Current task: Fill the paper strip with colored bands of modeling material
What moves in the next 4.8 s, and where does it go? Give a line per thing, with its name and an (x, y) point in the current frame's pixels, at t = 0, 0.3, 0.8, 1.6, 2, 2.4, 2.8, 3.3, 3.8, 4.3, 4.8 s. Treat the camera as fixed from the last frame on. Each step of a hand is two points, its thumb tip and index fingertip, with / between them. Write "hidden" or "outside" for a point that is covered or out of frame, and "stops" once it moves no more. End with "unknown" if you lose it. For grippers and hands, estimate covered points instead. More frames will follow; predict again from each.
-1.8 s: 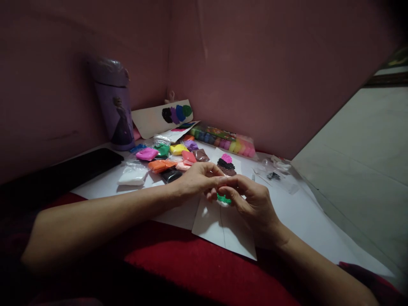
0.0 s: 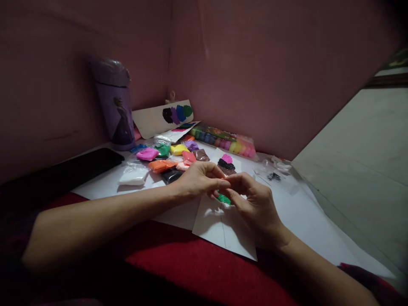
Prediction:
left hand: (232, 184)/(226, 183) (228, 182)/(226, 181) (227, 180)/(229, 178) (229, 181)/(225, 179) (223, 173)/(224, 180) (231, 180)/(225, 180) (231, 178)/(227, 183) (229, 180)/(225, 184) (232, 179)/(225, 184) (231, 179)/(226, 184) (227, 182)/(222, 187)

